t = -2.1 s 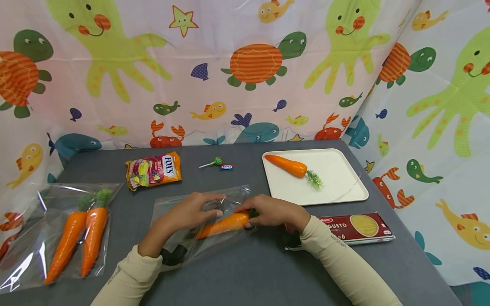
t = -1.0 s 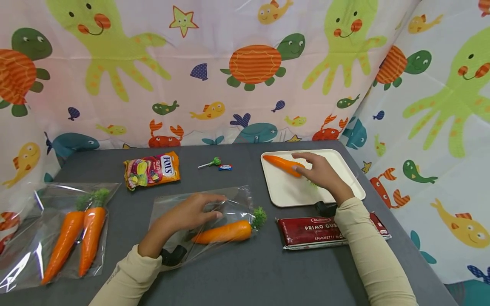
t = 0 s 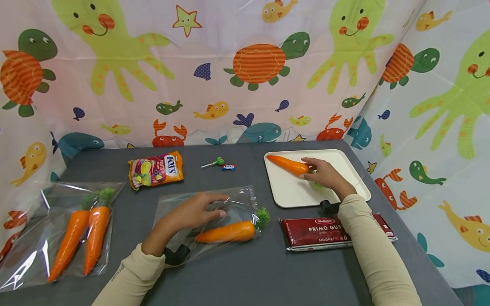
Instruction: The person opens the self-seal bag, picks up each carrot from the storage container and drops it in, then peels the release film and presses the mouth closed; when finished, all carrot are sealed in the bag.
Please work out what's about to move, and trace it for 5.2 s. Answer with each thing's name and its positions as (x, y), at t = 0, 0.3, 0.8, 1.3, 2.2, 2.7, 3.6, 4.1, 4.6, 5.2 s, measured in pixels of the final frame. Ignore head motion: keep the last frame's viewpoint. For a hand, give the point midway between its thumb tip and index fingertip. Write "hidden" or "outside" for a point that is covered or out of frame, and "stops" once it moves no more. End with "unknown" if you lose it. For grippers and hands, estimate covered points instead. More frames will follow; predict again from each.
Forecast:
orange toy carrot with green leaves: (291, 165) (291, 165) (291, 167) (289, 168) (281, 192) (269, 201) (243, 207) (237, 208) stops
right hand: (302, 168) (303, 169) (304, 168) (303, 169) (297, 189) (285, 197) (258, 200) (251, 204) (250, 204) (264, 215)

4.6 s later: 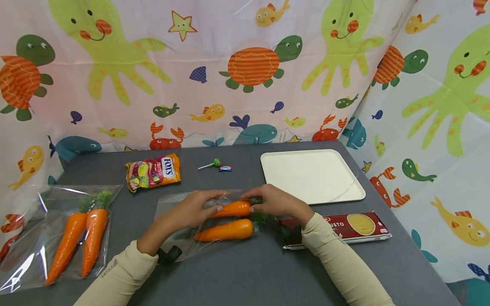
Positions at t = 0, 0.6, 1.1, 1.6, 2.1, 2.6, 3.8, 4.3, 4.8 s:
orange toy carrot with green leaves: (228, 230) (228, 230) (228, 230) (228, 230) (228, 230) (228, 230) (233, 216) (236, 220) (242, 220)
orange toy carrot with green leaves: (232, 209) (234, 209) (233, 209) (233, 209) (233, 209) (233, 209) (224, 203) (222, 212) (226, 214)
clear self-seal plastic bag: (204, 224) (204, 224) (203, 224) (201, 226) (202, 227) (204, 228) (218, 220) (228, 216) (225, 210)
left hand: (228, 200) (230, 202) (231, 202) (232, 205) (233, 205) (243, 186) (232, 169) (220, 164) (211, 162)
right hand: (246, 204) (260, 213) (261, 238) (256, 233) (250, 239) (250, 241) (264, 209) (272, 191) (279, 182)

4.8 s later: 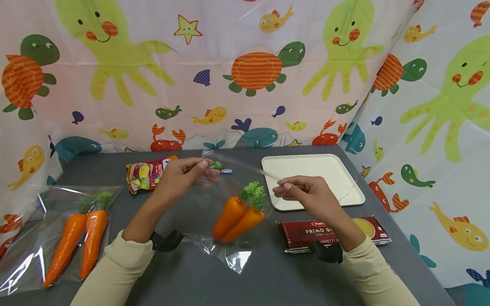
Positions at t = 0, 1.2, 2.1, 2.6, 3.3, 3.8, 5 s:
orange toy carrot with green leaves: (246, 223) (230, 222) (233, 225) (234, 225) (237, 228) (238, 228) (241, 224)
orange toy carrot with green leaves: (230, 217) (215, 219) (217, 223) stops
clear self-seal plastic bag: (228, 212) (226, 203) (222, 205) (223, 206) (225, 207) (225, 207) (225, 201)
thin translucent release film strip: (247, 167) (247, 170) (245, 168) (247, 168) (252, 170) (249, 168) (273, 169)
left hand: (214, 164) (221, 169) (232, 173) (234, 174) (236, 176) (238, 178) (225, 174)
right hand: (282, 186) (279, 166) (239, 168) (239, 168) (244, 170) (246, 167) (282, 149)

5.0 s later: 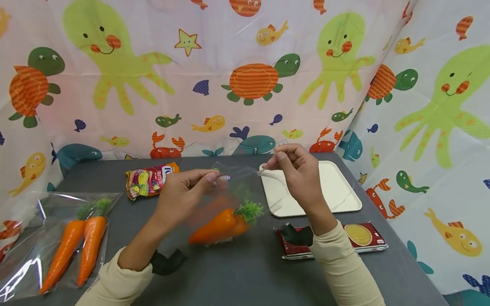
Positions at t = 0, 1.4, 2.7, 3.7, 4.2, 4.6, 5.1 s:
orange toy carrot with green leaves: (237, 227) (224, 223) stops
orange toy carrot with green leaves: (216, 226) (208, 220) (203, 222) stops
thin translucent release film strip: (269, 174) (290, 173) (322, 196) (337, 199) (337, 199) (338, 200) (340, 195)
left hand: (222, 178) (199, 172) (198, 173) (201, 174) stops
right hand: (277, 154) (329, 160) (342, 170) (356, 178) (354, 181) (356, 183) (359, 175)

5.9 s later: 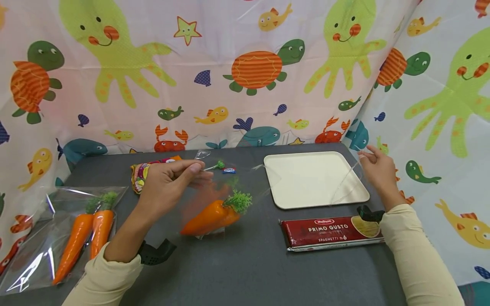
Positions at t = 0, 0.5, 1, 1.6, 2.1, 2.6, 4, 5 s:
orange toy carrot with green leaves: (226, 219) (226, 221) (229, 221) (230, 216) (230, 217) (231, 217) (251, 239) (250, 242)
orange toy carrot with green leaves: (207, 217) (207, 218) (211, 217) (212, 212) (212, 214) (213, 214) (233, 235) (231, 241)
clear self-seal plastic bag: (219, 196) (219, 197) (223, 197) (223, 192) (224, 193) (223, 195) (230, 225) (226, 229)
left hand: (207, 167) (209, 168) (210, 165) (211, 163) (212, 163) (205, 163) (189, 196) (191, 192)
right hand: (365, 148) (366, 151) (322, 160) (273, 179) (264, 182) (267, 179) (288, 197) (277, 186)

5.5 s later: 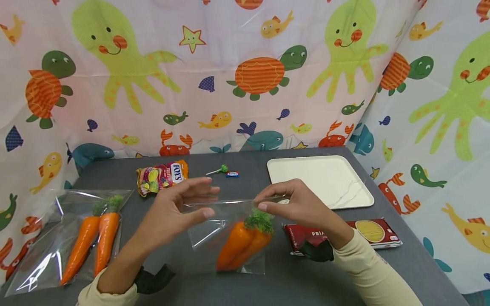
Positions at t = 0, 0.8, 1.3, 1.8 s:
orange toy carrot with green leaves: (252, 244) (242, 244) (223, 250) (209, 249)
orange toy carrot with green leaves: (234, 243) (225, 244) (208, 248) (194, 247)
clear self-seal plastic bag: (227, 234) (215, 232) (202, 234) (190, 233)
left hand: (214, 196) (206, 197) (190, 186) (180, 184)
right hand: (260, 203) (249, 192) (228, 184) (218, 181)

